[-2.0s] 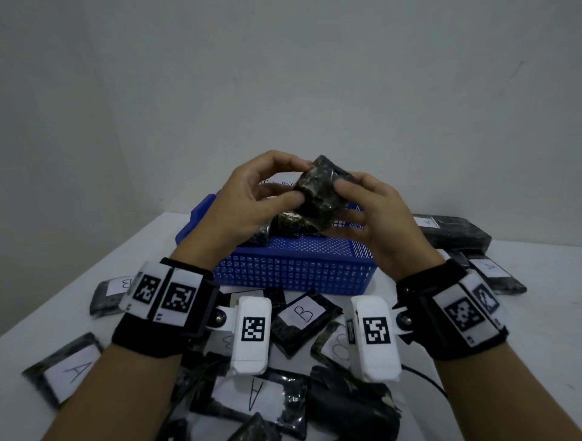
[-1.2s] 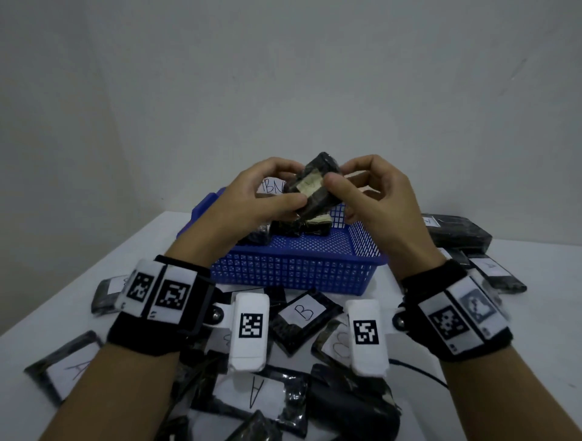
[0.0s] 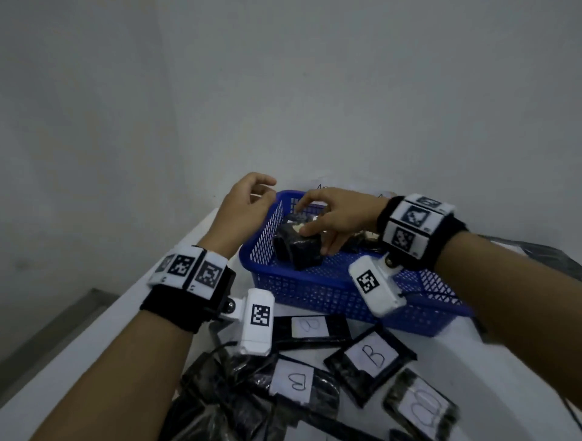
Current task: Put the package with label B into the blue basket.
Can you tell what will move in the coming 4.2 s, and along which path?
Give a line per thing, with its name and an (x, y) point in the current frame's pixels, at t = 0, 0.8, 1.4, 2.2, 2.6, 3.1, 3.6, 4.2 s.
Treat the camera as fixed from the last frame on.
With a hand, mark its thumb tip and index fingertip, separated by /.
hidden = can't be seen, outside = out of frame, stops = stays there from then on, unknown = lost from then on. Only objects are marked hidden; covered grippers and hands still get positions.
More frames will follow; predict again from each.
small dark package with yellowish label: (298, 242) (278, 255) (269, 251) hidden hidden hidden hidden hidden
small black package with label B: (176, 306) (176, 306) (176, 306) (314, 235) (410, 237) (415, 234) (417, 236) (429, 232)
left hand: (274, 188)/(278, 181) (255, 228)/(252, 221) (199, 271)/(194, 256) (302, 231)/(309, 223) (391, 235)/(396, 220) (394, 245)/(398, 226) (384, 233)/(386, 220) (401, 237)/(399, 219)
right hand: (299, 232)/(297, 216) (287, 271)/(264, 251) (262, 232)/(263, 221) (329, 237)/(327, 226) (421, 233)/(412, 227) (434, 224)/(401, 231) (426, 249)/(432, 199) (459, 227)/(410, 228)

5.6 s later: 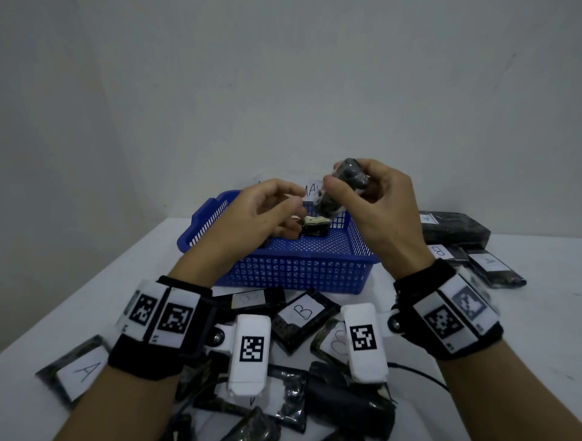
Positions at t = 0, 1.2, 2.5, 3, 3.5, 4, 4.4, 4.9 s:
small black package with label B: (342, 186) (308, 177) (312, 194) (297, 207) (291, 196) (252, 238) (254, 248) (255, 247)
left hand: (299, 197)/(307, 194) (297, 198)/(301, 192) (286, 176)/(301, 185) (271, 181)/(286, 198) (238, 191)/(244, 197) (228, 216)/(230, 210) (229, 221)/(232, 215) (192, 194)/(197, 194)
right hand: (329, 178)/(334, 173) (304, 194)/(318, 155) (307, 188)/(315, 167) (287, 237)/(298, 196) (277, 224)/(297, 199) (257, 255)/(257, 229) (259, 260)/(254, 247) (225, 210)/(229, 202)

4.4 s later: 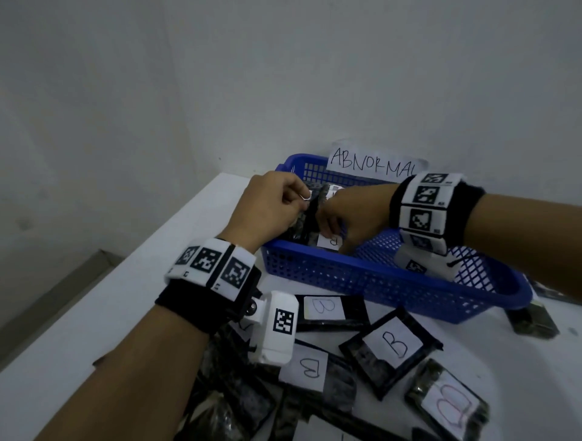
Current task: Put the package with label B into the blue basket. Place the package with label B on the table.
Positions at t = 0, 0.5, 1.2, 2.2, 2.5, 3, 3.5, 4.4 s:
rectangular black package with label B: hidden (271, 327) (254, 303) (456, 205) (445, 224) (426, 216) (433, 217) (449, 217)
left hand: (306, 202)/(310, 195) (273, 168)/(279, 169) (222, 210)/(232, 216) (433, 215)/(420, 184) (432, 201)/(415, 206) (424, 223)/(411, 204) (421, 228)/(412, 183) (433, 195)/(430, 195)
right hand: (333, 256)/(327, 236) (315, 199)/(317, 184) (255, 314)/(263, 274) (477, 222)/(465, 204) (486, 201)/(444, 223) (483, 204)/(451, 204) (471, 224)/(485, 189) (483, 212)/(471, 204)

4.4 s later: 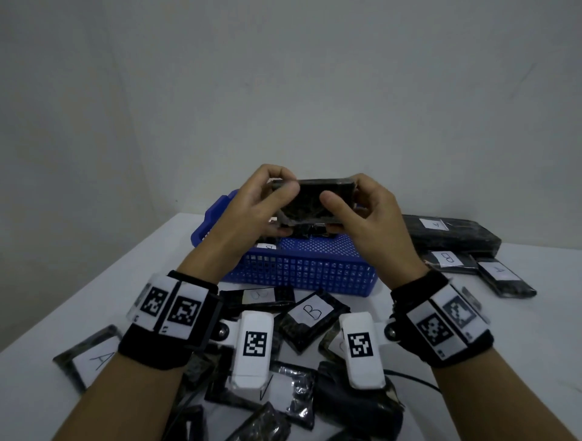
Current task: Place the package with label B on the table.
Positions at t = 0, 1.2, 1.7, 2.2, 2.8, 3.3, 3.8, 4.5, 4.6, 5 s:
rectangular black package with label B: (314, 201) (308, 205) (311, 194) (317, 202) (309, 195) (314, 210) (305, 206) (304, 198) (301, 206) (425, 212)
left hand: (295, 186)/(295, 187) (292, 195)/(300, 179) (304, 202)/(310, 196) (307, 242)/(309, 194) (294, 181)/(312, 197) (306, 241)/(312, 191) (282, 232)/(305, 191) (272, 184)/(296, 198) (271, 178)/(296, 194) (402, 170)/(412, 198)
right hand: (327, 194)/(327, 193) (305, 213)/(330, 176) (300, 231)/(326, 160) (313, 199)/(324, 164) (292, 237)/(325, 160) (308, 203)/(323, 167) (330, 181)/(327, 175) (319, 189)/(330, 175) (316, 218)/(329, 166) (424, 239)/(415, 197)

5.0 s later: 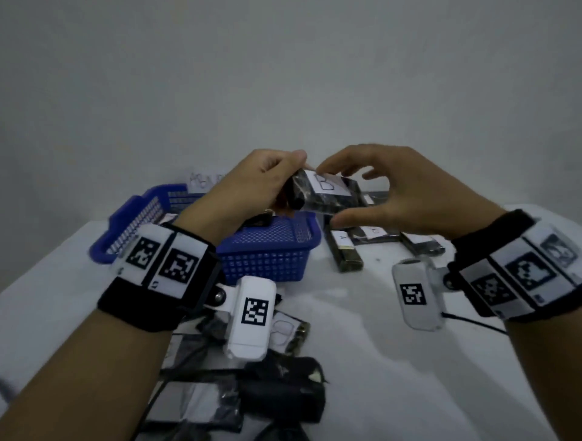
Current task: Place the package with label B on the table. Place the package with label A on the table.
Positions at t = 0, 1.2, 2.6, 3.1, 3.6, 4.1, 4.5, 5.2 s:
rectangular black package with label B: (325, 192) (393, 243) hidden hidden (350, 257) stops
flat black package with label A: outside outside outside outside (87, 210) (189, 193) (184, 198) (198, 198)
left hand: (305, 150)/(320, 178) (371, 260)/(368, 246) (32, 396)/(35, 350) outside (96, 204)/(95, 178) (192, 190)/(180, 177) (183, 179)/(179, 181) (195, 199)/(185, 172)
right hand: (329, 219)/(319, 177) (416, 257)/(417, 235) outside/(50, 391) outside/(33, 380) (149, 199)/(144, 193) (213, 196)/(220, 184) (211, 169)/(209, 183) (220, 188)/(228, 170)

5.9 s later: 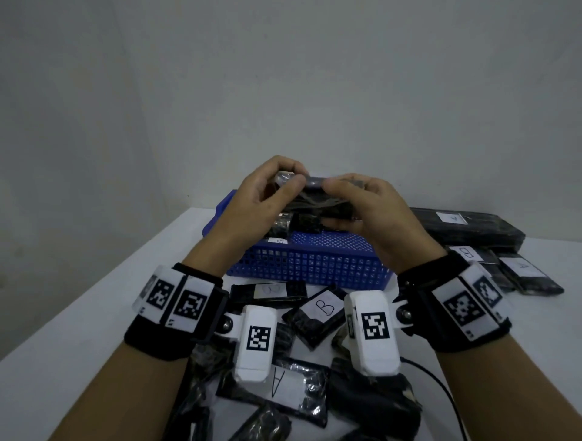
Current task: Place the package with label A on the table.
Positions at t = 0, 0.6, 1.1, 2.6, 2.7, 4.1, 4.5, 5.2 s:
flat black package with label A: (315, 195) (311, 201) (313, 192) (317, 192) (319, 189) (317, 182) (308, 185) (325, 188)
left hand: (301, 181)/(308, 178) (298, 193)/(296, 169) (290, 188)/(288, 164) (315, 220)/(303, 152) (315, 223)/(305, 155) (300, 207)/(306, 170) (292, 181)/(300, 173) (313, 210)/(314, 181)
right hand: (326, 179)/(318, 189) (322, 179)/(326, 167) (328, 183)/(345, 176) (315, 180)/(315, 164) (333, 159)/(312, 170) (341, 159)/(329, 169) (322, 182)/(332, 148) (337, 184)/(346, 162)

